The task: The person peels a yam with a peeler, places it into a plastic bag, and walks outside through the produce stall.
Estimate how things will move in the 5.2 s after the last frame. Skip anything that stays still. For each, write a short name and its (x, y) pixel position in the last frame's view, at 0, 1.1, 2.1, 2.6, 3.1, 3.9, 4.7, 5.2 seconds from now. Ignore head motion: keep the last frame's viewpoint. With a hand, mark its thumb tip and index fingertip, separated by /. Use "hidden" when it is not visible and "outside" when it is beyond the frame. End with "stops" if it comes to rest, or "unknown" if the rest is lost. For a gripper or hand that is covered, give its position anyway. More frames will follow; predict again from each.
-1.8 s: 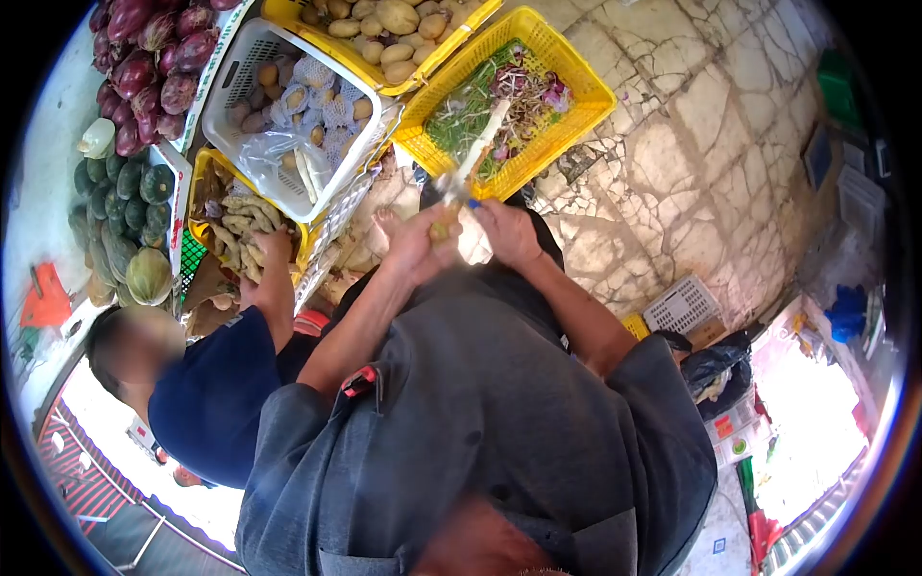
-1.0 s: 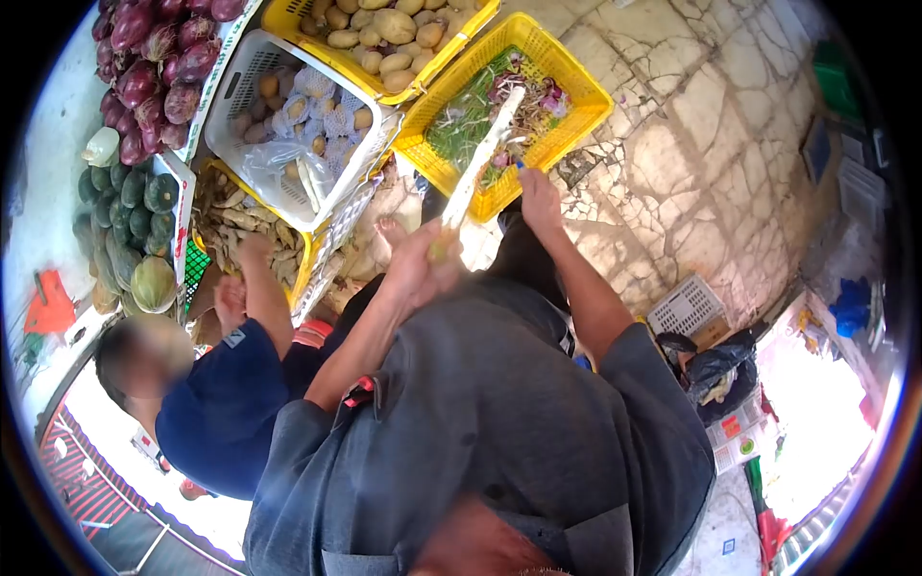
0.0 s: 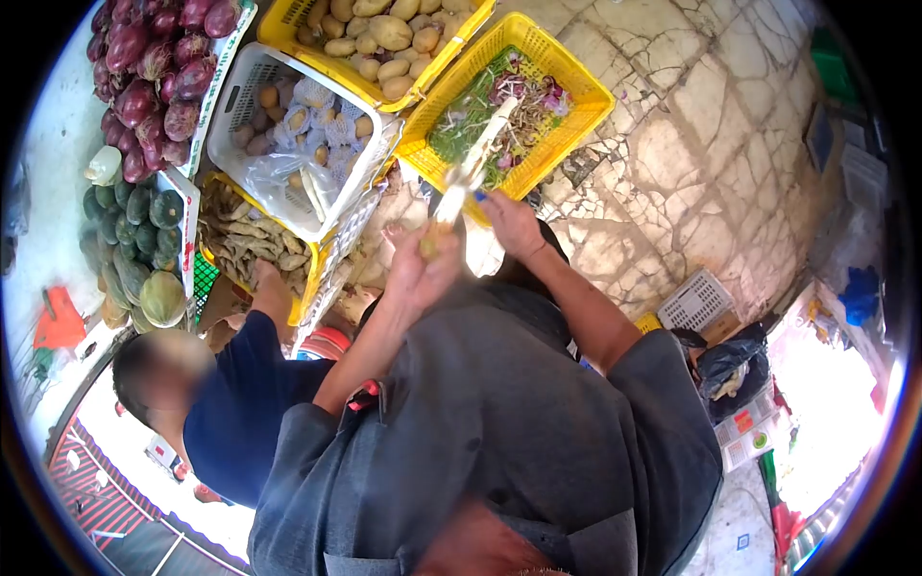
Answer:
long peeled white yam: (468, 170) (467, 179) (465, 182) (450, 176) (444, 170) (429, 168) (420, 176) (298, 265)
blue-handled peeler: (475, 192) (500, 168) (537, 147) (497, 173) (499, 175) (477, 160) (525, 141) (461, 143)
left hand: (424, 218)/(446, 228) (406, 241)/(433, 242) (394, 262)/(415, 270) (419, 241)/(428, 246) (428, 231)/(434, 235) (398, 238)/(403, 210) (377, 259)/(387, 231) (320, 352)/(321, 322)
right hand: (484, 208)/(480, 196) (506, 178)/(507, 177) (534, 155)/(530, 161) (501, 185)/(498, 191) (501, 191)/(506, 190) (483, 172)/(490, 170) (522, 154)/(525, 157) (448, 155)/(458, 154)

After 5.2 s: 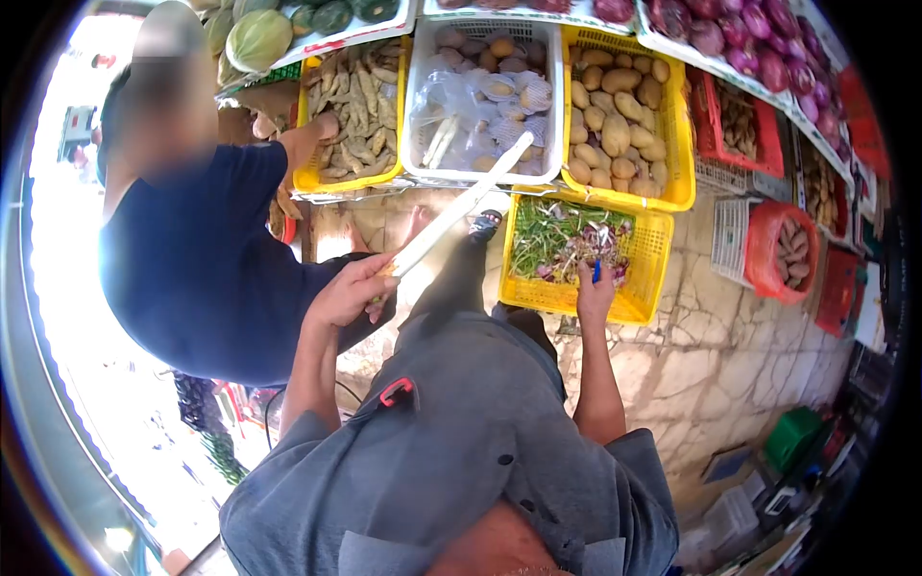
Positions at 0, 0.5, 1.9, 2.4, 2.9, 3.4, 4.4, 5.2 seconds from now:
long peeled white yam: (458, 209) (467, 226) (602, 272) (553, 253) (510, 232) (513, 208) (504, 202) (529, 191)
blue-handled peeler: (596, 268) (500, 240) (619, 274) (604, 268) (593, 230) (578, 203) (590, 215) (575, 206)
left hand: (394, 282)/(408, 258) (411, 265)/(429, 237) (609, 233)/(609, 230) (605, 221)/(602, 235) (567, 209)/(554, 217) (568, 197)/(554, 204) (560, 198)/(548, 193) (550, 195)/(542, 186)
right hand: (584, 264)/(584, 269) (495, 250)/(488, 228) (605, 271)/(605, 264) (590, 264)/(585, 264) (591, 233)/(590, 236) (580, 208)/(581, 210) (589, 218)/(588, 226) (575, 212)/(571, 216)

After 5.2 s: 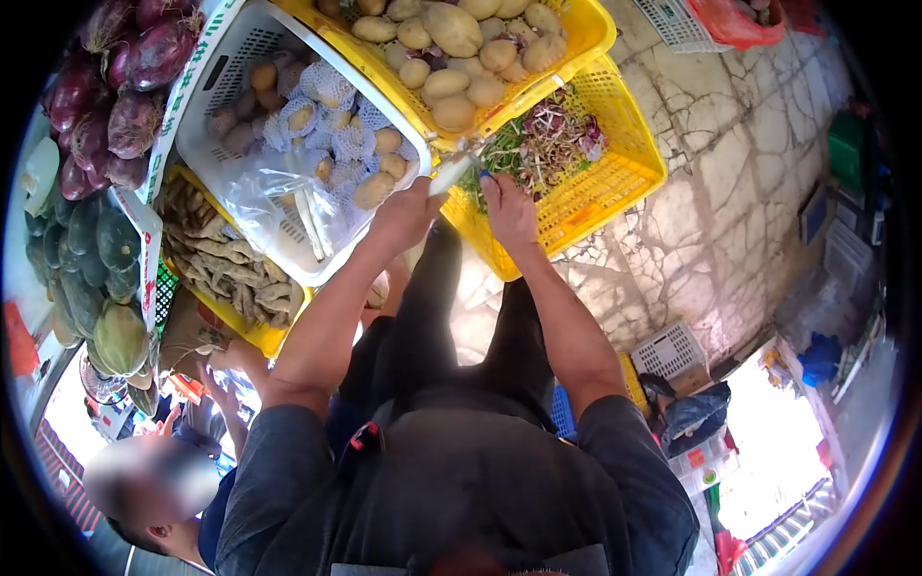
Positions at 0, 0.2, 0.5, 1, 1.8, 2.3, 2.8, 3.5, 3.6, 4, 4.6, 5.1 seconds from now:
long peeled white yam: (418, 216) (406, 219) (405, 224) (403, 219) (404, 219) (404, 212) (405, 213) (375, 243) (366, 250) (349, 256) (345, 252) (381, 214)
blue-handled peeler: (483, 173) (465, 178) (459, 183) (464, 171) (485, 156) (474, 170) (457, 179) (479, 177) (458, 182) (484, 162) (459, 174) (463, 173)
left hand: (442, 197)/(426, 191) (430, 203)/(415, 200) (418, 213)/(406, 209) (426, 210)/(414, 201) (426, 210)/(411, 196) (424, 206)/(411, 188) (425, 206)/(417, 180) (420, 216)/(417, 184) (415, 217)/(411, 183) (408, 209)/(409, 172) (403, 204)/(411, 169) (408, 201)/(406, 178)
right hand: (487, 183)/(489, 185) (469, 191)/(473, 195) (466, 200)/(463, 193) (468, 180)/(473, 185) (484, 171)/(492, 176) (472, 179)/(480, 184) (460, 190)/(469, 192) (480, 187)/(484, 193) (460, 195)/(469, 200) (482, 174)/(486, 182) (460, 185)/(471, 193) (468, 182)/(475, 192)

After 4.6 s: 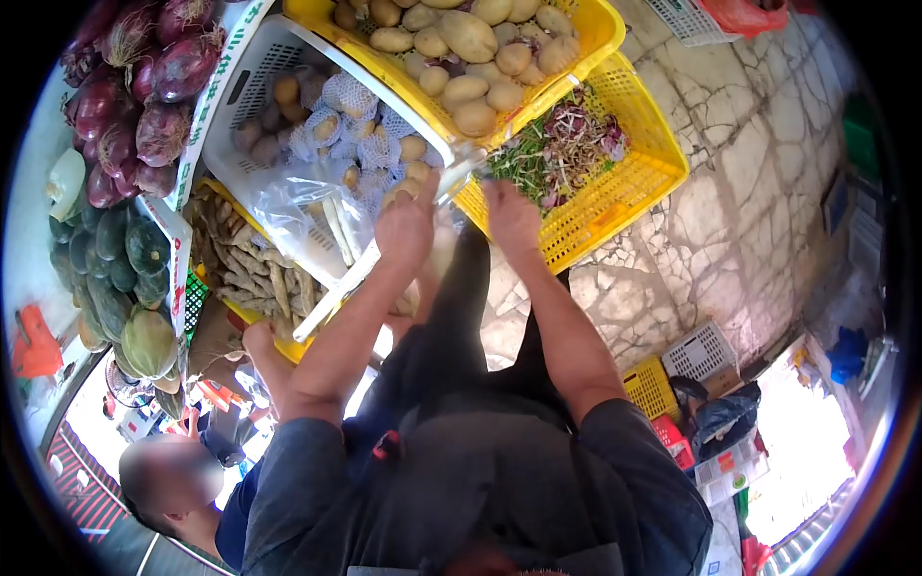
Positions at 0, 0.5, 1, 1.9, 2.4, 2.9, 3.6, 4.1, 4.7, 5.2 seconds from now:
long peeled white yam: (373, 255) (408, 218) (421, 267) (433, 274) (432, 276) (448, 280) (462, 310) (457, 303) (424, 284) (418, 281)
blue-handled peeler: (483, 176) (487, 176) (511, 172) (483, 173) (480, 190) (513, 162) (523, 179) (501, 217) (469, 193) (483, 176)
left hand: (429, 208)/(435, 173) (434, 205)/(431, 183) (444, 205)/(459, 203) (438, 216)/(468, 207) (438, 222)/(466, 220) (451, 239)/(485, 239) (500, 256)/(505, 245) (487, 245)/(489, 234) (455, 212)/(460, 217) (455, 215)/(458, 204)
right hand: (484, 187)/(496, 195) (492, 183)/(499, 193) (514, 184)/(513, 191) (487, 180)/(497, 182) (485, 198)/(493, 202) (520, 169)/(519, 174) (512, 188)/(515, 201) (509, 230)/(513, 230) (476, 204)/(481, 208) (488, 186)/(490, 188)

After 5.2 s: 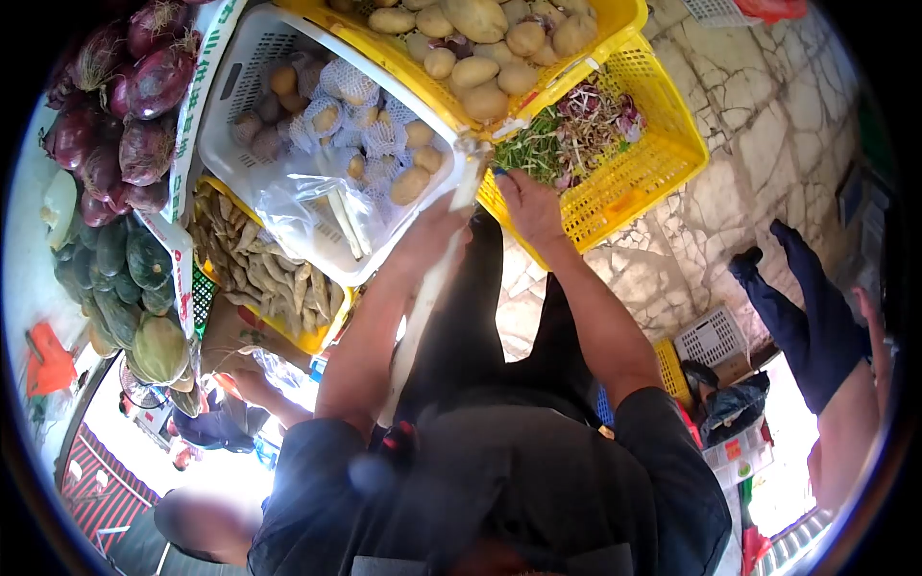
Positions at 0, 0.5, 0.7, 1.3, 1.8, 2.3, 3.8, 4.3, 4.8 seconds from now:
long peeled white yam: (429, 284) (423, 287) (423, 283) (427, 278) (449, 282) (479, 305) (402, 339) (341, 269) (347, 262)
blue-handled peeler: (496, 168) (498, 171) (498, 167) (507, 161) (570, 187) (601, 226) (618, 252) (520, 242) (361, 189)
left hand: (467, 214)/(470, 200) (457, 201)/(465, 197) (451, 200)/(463, 198) (456, 211)/(471, 202) (483, 254)/(493, 221) (521, 301)/(524, 249) (376, 275)/(370, 258) (327, 238)/(326, 228) (333, 250)/(335, 233)
right hand: (502, 180)/(503, 181) (502, 184)/(510, 187) (501, 180)/(507, 185) (509, 172)/(513, 175) (571, 203)/(566, 208) (612, 248)/(607, 242) (631, 265)/(627, 282) (502, 253)/(513, 255) (352, 200)/(359, 197)

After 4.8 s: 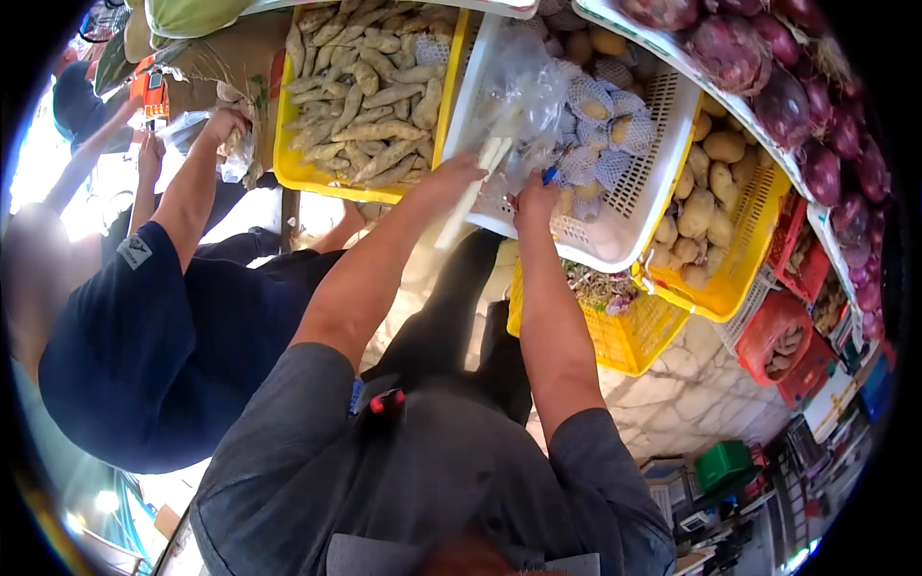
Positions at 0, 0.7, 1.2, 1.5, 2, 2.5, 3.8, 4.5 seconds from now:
long peeled white yam: (470, 192) (487, 199) (485, 215) (478, 244) (518, 320) (473, 417) (307, 456) (237, 434)
blue-handled peeler: (549, 174) (558, 188) (551, 186) (583, 150) (685, 307) (639, 385) (455, 397) (334, 375)
clear plastic bag with yam pieces: (516, 122) (525, 130) (519, 135) (526, 166) (559, 262) (538, 368) (286, 439) (220, 430)
left hand: (483, 175)/(488, 160) (507, 153)/(507, 126) (510, 178)/(511, 167) (529, 196)/(534, 182) (567, 229)/(569, 217) (518, 382)/(521, 370) (284, 440)/(288, 436) (211, 419)/(214, 420)
right hand: (535, 170)/(533, 171) (540, 184)/(536, 185) (532, 184)/(530, 184) (555, 158)/(558, 140) (659, 309)/(652, 294) (628, 387)/(623, 387) (462, 403)/(472, 413) (336, 382)/(345, 379)

